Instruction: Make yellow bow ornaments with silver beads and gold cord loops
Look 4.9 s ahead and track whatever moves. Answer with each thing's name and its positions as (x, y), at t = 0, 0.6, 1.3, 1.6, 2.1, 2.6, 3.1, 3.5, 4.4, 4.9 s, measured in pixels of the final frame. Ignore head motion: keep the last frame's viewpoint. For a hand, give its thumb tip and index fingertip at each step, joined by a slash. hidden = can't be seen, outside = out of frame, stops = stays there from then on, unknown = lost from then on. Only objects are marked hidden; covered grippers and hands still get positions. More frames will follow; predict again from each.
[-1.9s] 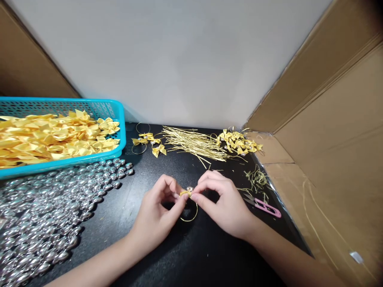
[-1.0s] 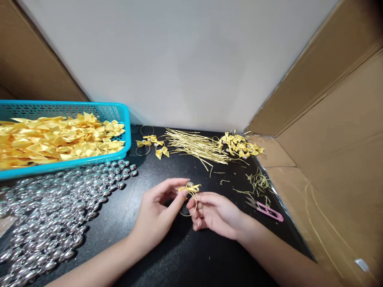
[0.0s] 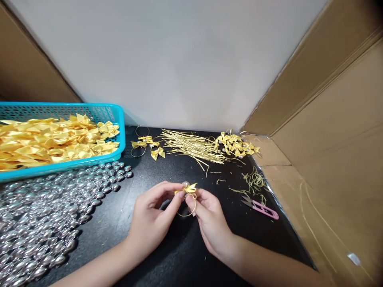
yellow bow with silver bead and gold cord loop: (188, 191) (185, 190) (188, 200) (188, 200) (186, 199) (187, 200) (187, 199) (188, 198) (199, 215) (202, 218)
left hand: (182, 195)/(187, 191) (184, 193)/(184, 189) (192, 200)/(193, 200) (189, 197)/(191, 197) (191, 199)/(186, 198) (192, 200)/(183, 199) (191, 198)/(181, 194) (192, 197)/(180, 194) (199, 211)/(186, 207) (202, 216)/(186, 210)
right hand: (186, 197)/(186, 200) (193, 202)/(189, 211) (189, 193)/(190, 196) (189, 191)/(191, 196) (188, 194)/(191, 198) (187, 195)/(189, 194) (188, 194)/(189, 194) (190, 192)/(191, 192) (202, 173)/(205, 175) (200, 174)/(204, 176)

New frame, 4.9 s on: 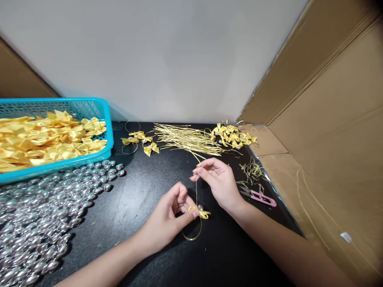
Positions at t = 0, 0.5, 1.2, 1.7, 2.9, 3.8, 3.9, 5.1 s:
yellow bow with silver bead and gold cord loop: (200, 213) (198, 209) (198, 213) (197, 208) (197, 210) (196, 205) (196, 205) (191, 202)
left hand: (200, 210)/(182, 205) (200, 205)/(189, 200) (200, 210)/(204, 218) (200, 206)/(201, 211) (199, 208)/(200, 215) (198, 211)/(202, 206) (197, 210)/(202, 207) (194, 205)/(197, 203)
right hand: (196, 168)/(200, 170) (200, 164)/(204, 166) (184, 167)/(188, 170) (192, 169)/(192, 174) (180, 167)/(173, 174) (189, 160)/(186, 167) (189, 160)/(186, 167) (188, 176)/(184, 186)

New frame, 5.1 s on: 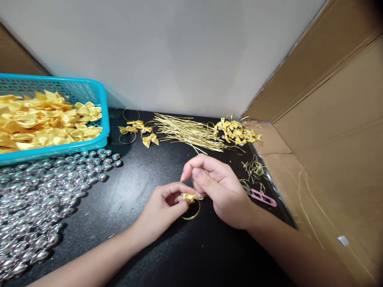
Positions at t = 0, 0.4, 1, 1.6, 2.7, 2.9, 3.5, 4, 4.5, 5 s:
yellow bow with silver bead and gold cord loop: (191, 199) (186, 199) (187, 198) (196, 198) (195, 202) (195, 203) (176, 192) (179, 192) (183, 185) (183, 186)
left hand: (193, 201)/(196, 199) (193, 201)/(196, 202) (193, 197)/(189, 201) (196, 200)/(197, 198) (193, 195)/(196, 202) (194, 200)/(198, 205) (179, 191)/(181, 198) (181, 192)/(184, 197) (181, 190)/(190, 187) (181, 188)/(186, 180)
right hand: (190, 172)/(185, 182) (185, 179)/(180, 188) (189, 184)/(181, 201) (204, 157)/(199, 168) (199, 167)/(195, 179) (199, 167)/(194, 178) (207, 161)/(205, 169) (214, 164)/(213, 173) (211, 164)/(208, 164) (201, 174)/(193, 176)

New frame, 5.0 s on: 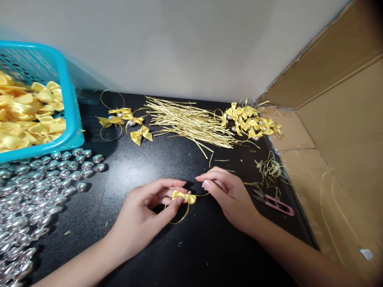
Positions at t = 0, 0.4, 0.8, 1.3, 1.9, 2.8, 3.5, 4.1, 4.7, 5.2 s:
yellow bow with silver bead and gold cord loop: (184, 198) (185, 197) (184, 198) (184, 197) (184, 195) (185, 198) (186, 197) (188, 199) (184, 199) (184, 208)
pink thread snips: (274, 203) (274, 203) (274, 203) (274, 203) (249, 204) (199, 207) (201, 206) (205, 206) (218, 185) (210, 189)
left hand: (181, 200)/(187, 189) (181, 198)/(185, 187) (181, 199)/(184, 187) (182, 199)/(185, 191) (183, 197)/(184, 193) (179, 199)/(184, 196) (177, 202)/(183, 200) (179, 204)/(185, 203) (179, 197)/(175, 189) (178, 215)/(175, 205)
right hand: (207, 182)/(196, 184) (194, 198)/(189, 194) (194, 196)/(192, 200) (195, 197)/(196, 204) (260, 195)/(262, 184) (205, 213)/(195, 214) (204, 212)/(198, 211) (204, 209)/(199, 212) (217, 186)/(217, 183) (195, 225)/(198, 207)

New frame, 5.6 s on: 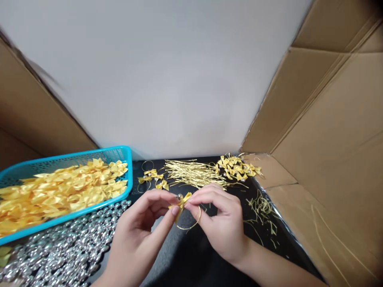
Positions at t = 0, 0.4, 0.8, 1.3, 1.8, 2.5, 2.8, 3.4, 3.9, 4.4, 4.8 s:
yellow bow with silver bead and gold cord loop: (182, 204) (196, 196) (196, 194) (187, 197) stops
left hand: (177, 210)/(178, 204) (191, 194)/(188, 184) (179, 200)/(179, 187) (182, 202)/(185, 199) (180, 200)/(178, 197) (185, 199)/(179, 198) (185, 199)/(177, 196) (183, 199)/(171, 195) (182, 195)/(172, 194) (188, 199)/(175, 194) (184, 197)/(172, 194)
right hand: (188, 203)/(188, 207) (198, 189)/(211, 182) (202, 186)/(215, 180) (196, 191)/(202, 192) (196, 195)/(199, 200) (191, 196)/(193, 200) (191, 197)/(192, 204) (193, 197)/(193, 202) (193, 196)/(193, 202) (191, 197)/(190, 201) (191, 197)/(194, 199)

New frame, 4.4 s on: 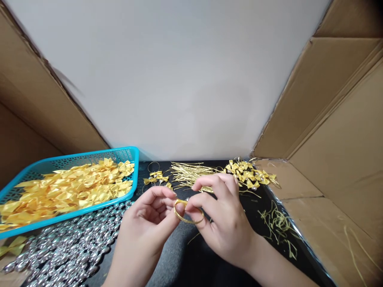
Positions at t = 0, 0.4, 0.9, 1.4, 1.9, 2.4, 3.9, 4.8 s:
yellow bow with silver bead and gold cord loop: (183, 206) (184, 206) (183, 206) (184, 201) (186, 202) (184, 204) (183, 198) (187, 200)
left hand: (188, 207)/(175, 199) (183, 204)/(171, 199) (182, 204)/(170, 200) (180, 202)/(171, 199) (183, 206)/(178, 204) (184, 203)/(178, 203) (180, 203)/(174, 200) (188, 205)/(177, 202)
right hand: (190, 205)/(190, 209) (190, 205)/(194, 208) (193, 204)/(194, 210) (193, 228)/(197, 218) (192, 201)/(192, 208) (192, 198)/(194, 205) (198, 200)/(198, 206) (194, 204)/(194, 212)

